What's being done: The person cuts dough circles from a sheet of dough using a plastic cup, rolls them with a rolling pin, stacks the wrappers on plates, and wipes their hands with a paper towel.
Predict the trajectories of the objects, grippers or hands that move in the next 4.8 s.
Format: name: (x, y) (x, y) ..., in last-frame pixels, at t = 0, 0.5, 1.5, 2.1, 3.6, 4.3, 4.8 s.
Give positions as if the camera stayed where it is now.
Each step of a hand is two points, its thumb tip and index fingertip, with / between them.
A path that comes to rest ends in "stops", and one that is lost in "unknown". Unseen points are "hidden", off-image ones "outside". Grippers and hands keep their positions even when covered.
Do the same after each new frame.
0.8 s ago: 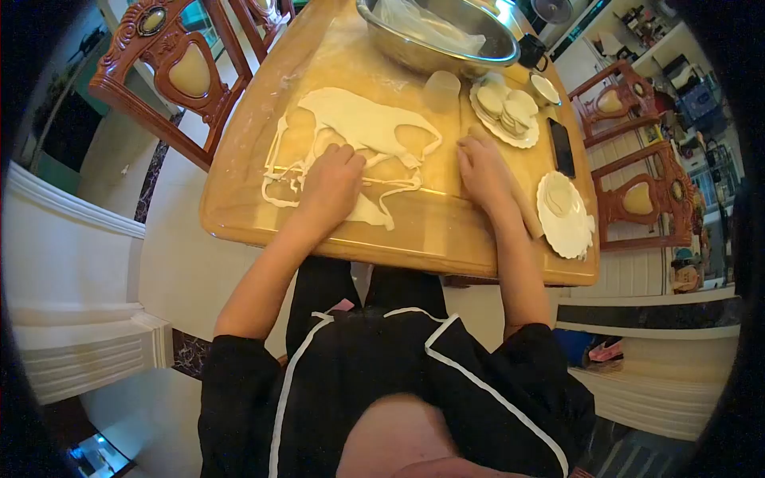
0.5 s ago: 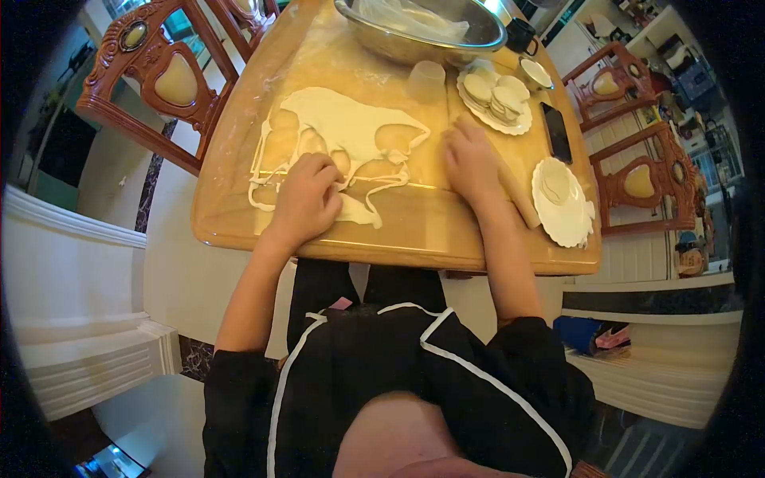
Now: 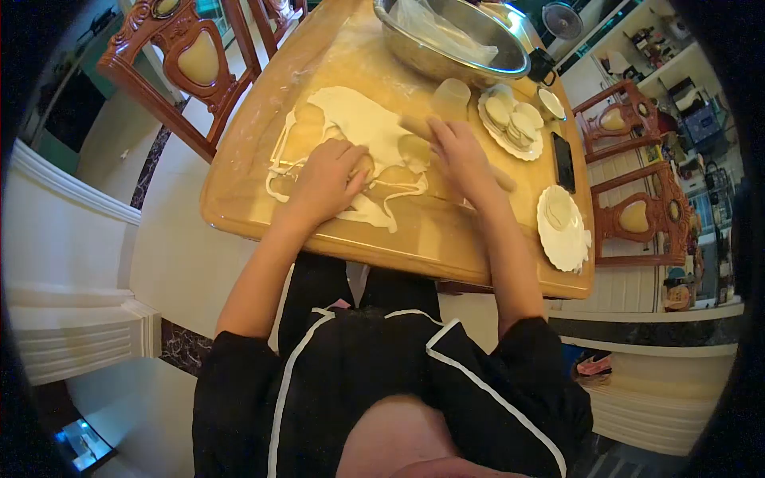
wooden rolling pin: (457, 153) (407, 141) (399, 146) (403, 128) (401, 137) (402, 135) (394, 140)
dough sheet with cut-out holes: (361, 131) (342, 118) (358, 130) (366, 141) (362, 137) stops
left hand: (363, 176)/(362, 158) (338, 137)/(331, 135) (335, 78)/(343, 79) (338, 89)/(346, 88) (335, 86)/(340, 86) (339, 88)/(345, 88) (337, 85)/(343, 82)
right hand: (436, 144)/(434, 121) (374, 128)/(379, 113) (378, 143)/(366, 130) (374, 122)/(387, 110) (385, 143)/(371, 124) (377, 130)/(375, 110) (368, 138)/(367, 117)

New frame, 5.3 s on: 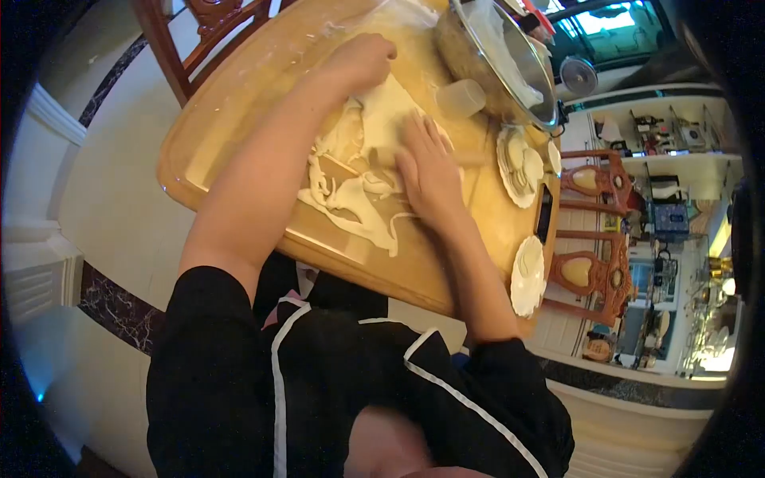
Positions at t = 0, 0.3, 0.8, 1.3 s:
wooden rolling pin: (430, 158) (426, 145) (434, 146) (447, 162)
dough sheet with cut-out holes: (382, 127) (378, 119) (386, 116) (410, 121)
left hand: (382, 64)/(387, 59) (379, 66)/(387, 60) (406, 139)/(406, 114) (399, 172)/(417, 143)
right hand: (399, 155)/(407, 119) (390, 128)/(402, 99) (423, 135)/(423, 118) (425, 164)/(425, 137)

